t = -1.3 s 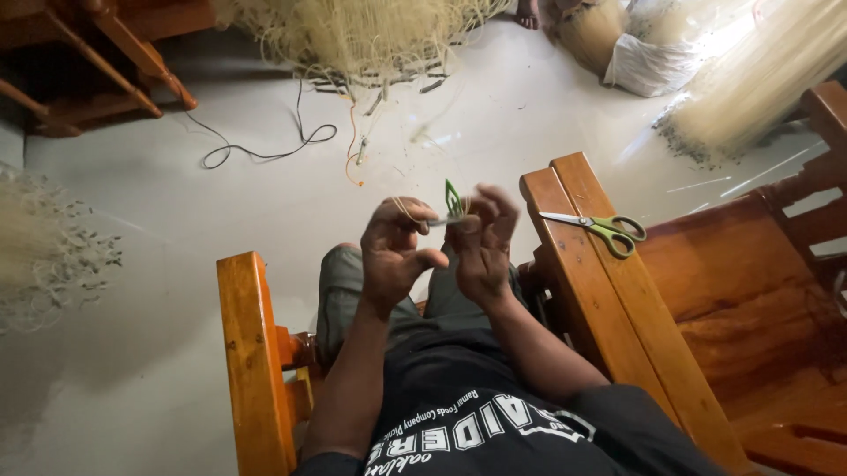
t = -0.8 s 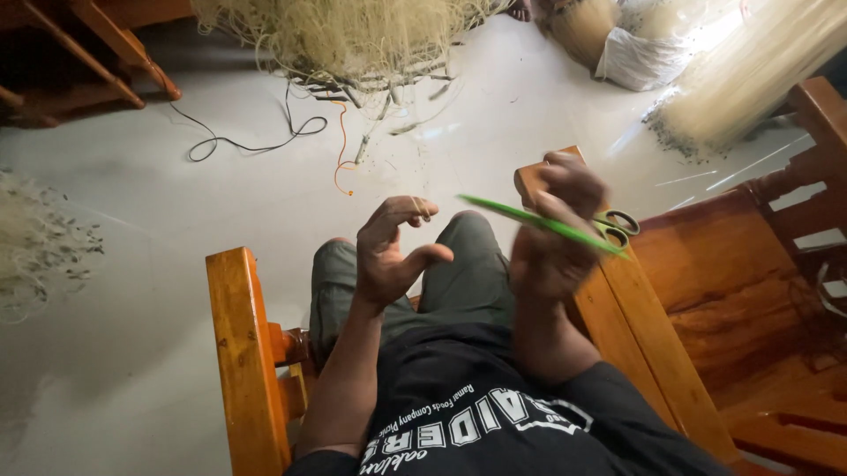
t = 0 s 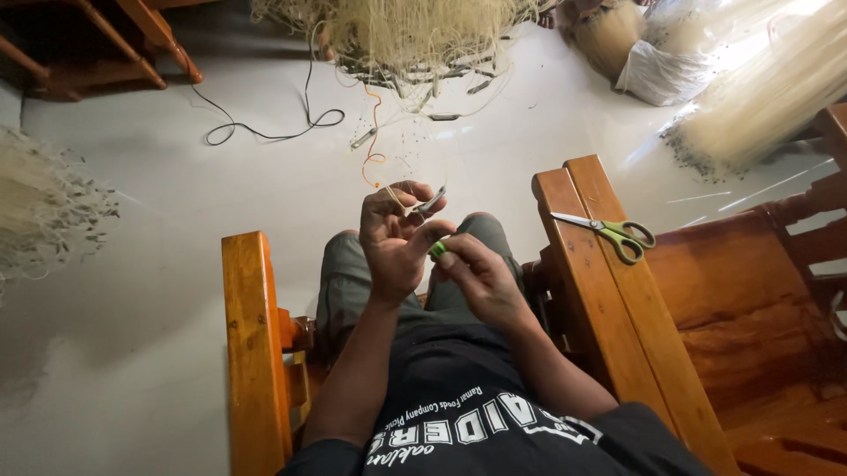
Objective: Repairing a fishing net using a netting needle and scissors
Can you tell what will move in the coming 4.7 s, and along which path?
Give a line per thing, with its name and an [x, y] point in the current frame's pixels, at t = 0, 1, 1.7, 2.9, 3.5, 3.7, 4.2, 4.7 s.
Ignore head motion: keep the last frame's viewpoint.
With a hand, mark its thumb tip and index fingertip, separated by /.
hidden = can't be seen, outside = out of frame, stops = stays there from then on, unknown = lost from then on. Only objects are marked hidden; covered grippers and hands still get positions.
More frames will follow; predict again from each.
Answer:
green netting needle: [438, 250] [453, 213] [475, 202] [454, 212] [453, 197] [448, 192] [514, 155] [468, 157]
fishing net with weighted edge line: [405, 206] [400, 208] [387, 221] [365, 212] [361, 207] [359, 206] [354, 218] [344, 219]
left hand: [448, 222]/[411, 201] [437, 222]/[393, 204] [421, 225]/[397, 218] [375, 218]/[376, 212] [371, 212]/[370, 206] [369, 210]/[363, 206] [369, 222]/[363, 218] [361, 223]/[356, 217]
right hand: [444, 256]/[435, 248] [458, 227]/[459, 198] [489, 197]/[473, 180] [473, 176]/[467, 169] [465, 155]/[461, 151] [462, 167]/[460, 157] [559, 137]/[559, 112] [486, 129]/[494, 112]

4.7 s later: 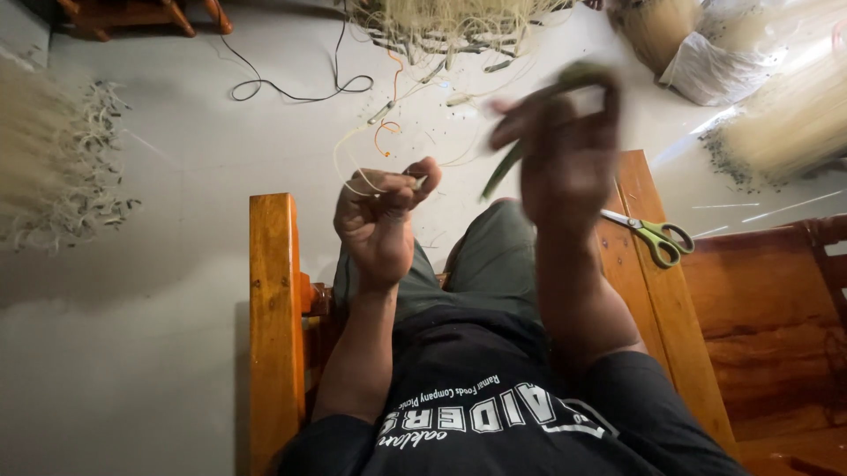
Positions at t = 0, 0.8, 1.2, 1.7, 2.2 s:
green netting needle: [536, 132] [572, 108] [583, 86] [565, 109] [537, 131]
fishing net with weighted edge line: [390, 185] [379, 168] [391, 163] [380, 172] [373, 175]
left hand: [408, 191]/[403, 185] [393, 177]/[393, 173] [405, 175]/[408, 167] [393, 182]/[395, 179] [385, 185]/[392, 181]
right hand: [561, 103]/[575, 85] [633, 84]/[647, 53] [655, 52]/[656, 23] [638, 74]/[623, 55] [525, 149]/[473, 146]

